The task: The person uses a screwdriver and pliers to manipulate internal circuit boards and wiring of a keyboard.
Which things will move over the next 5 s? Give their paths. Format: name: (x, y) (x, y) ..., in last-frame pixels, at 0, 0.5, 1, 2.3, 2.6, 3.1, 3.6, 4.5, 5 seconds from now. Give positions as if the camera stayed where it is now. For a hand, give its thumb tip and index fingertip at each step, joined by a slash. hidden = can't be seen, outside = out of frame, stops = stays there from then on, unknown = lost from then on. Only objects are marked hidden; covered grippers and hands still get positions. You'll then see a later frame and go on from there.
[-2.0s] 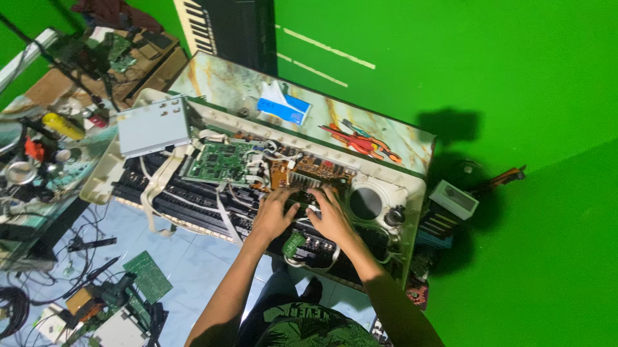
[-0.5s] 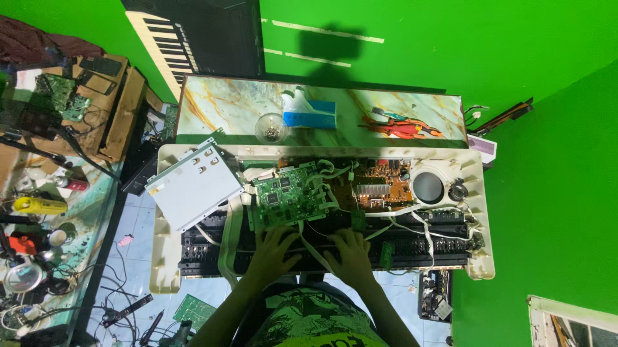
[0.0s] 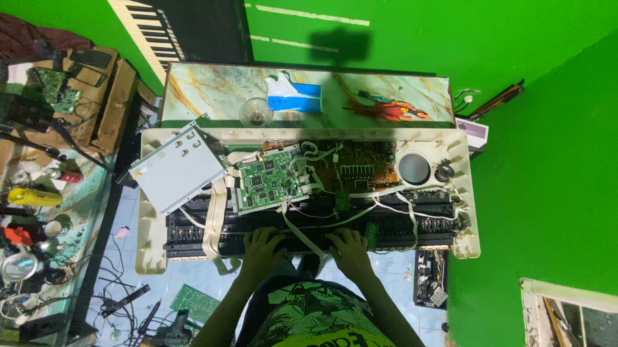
left hand: (286, 252)/(283, 236) (293, 255)/(291, 237) (292, 254)/(289, 235) (290, 254)/(290, 235) (289, 253)/(291, 235) (292, 250)/(291, 232) (292, 247)/(292, 230) (292, 248)/(293, 232) (304, 252)/(298, 231)

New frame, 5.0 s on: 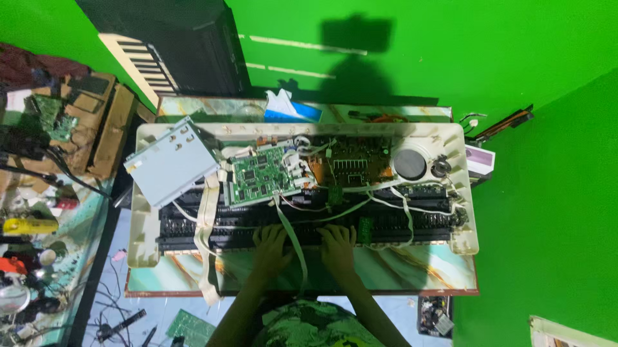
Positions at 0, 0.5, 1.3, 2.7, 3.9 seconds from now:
opened white electronic keyboard: (303, 190) (301, 189) (301, 187) (305, 177) (305, 177)
blue tissue pack: (293, 112) (293, 112) (293, 112) (297, 119) (296, 209)
left hand: (294, 250)/(288, 228) (295, 242)/(291, 229) (270, 216)/(271, 210) (286, 113)/(289, 92) (283, 202)/(273, 181)
right hand: (324, 241)/(319, 228) (312, 238)/(312, 230) (315, 210)/(316, 201) (305, 119)/(306, 108) (311, 200)/(310, 192)

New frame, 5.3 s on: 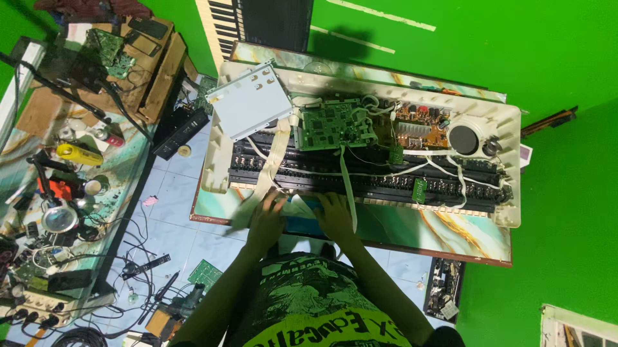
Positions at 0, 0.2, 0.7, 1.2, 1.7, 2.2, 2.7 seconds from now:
blue tissue pack: (301, 215) (302, 216) (303, 213) (303, 214) (307, 215) (306, 213) (317, 213)
left hand: (283, 218)/(284, 198) (295, 225)/(292, 204) (294, 211)/(290, 201) (294, 214)/(296, 203) (301, 225)/(303, 211) (304, 229)/(305, 206) (312, 213)/(310, 197)
right hand: (316, 209)/(317, 194) (306, 225)/(310, 204) (309, 225)/(306, 203) (306, 234)/(307, 203) (317, 223)/(313, 204) (319, 234)/(309, 206) (336, 204)/(339, 192)

